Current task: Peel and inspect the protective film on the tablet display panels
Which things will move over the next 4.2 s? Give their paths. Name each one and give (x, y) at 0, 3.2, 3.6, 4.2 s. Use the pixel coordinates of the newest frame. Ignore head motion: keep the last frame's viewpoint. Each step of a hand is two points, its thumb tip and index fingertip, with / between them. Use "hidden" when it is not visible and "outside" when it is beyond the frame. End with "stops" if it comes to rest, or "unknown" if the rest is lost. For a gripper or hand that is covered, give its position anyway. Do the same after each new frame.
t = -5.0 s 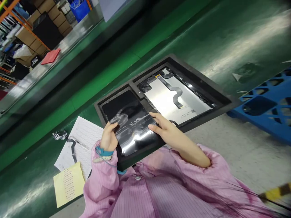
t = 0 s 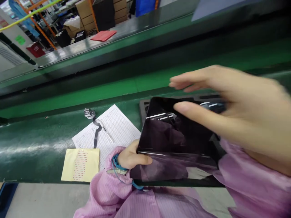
tablet display panel with protective film: (177, 140) hidden (75, 175) (96, 174)
right hand: (173, 105)/(168, 88) (90, 157)/(93, 157) (88, 147)/(89, 147) (61, 135)/(63, 141)

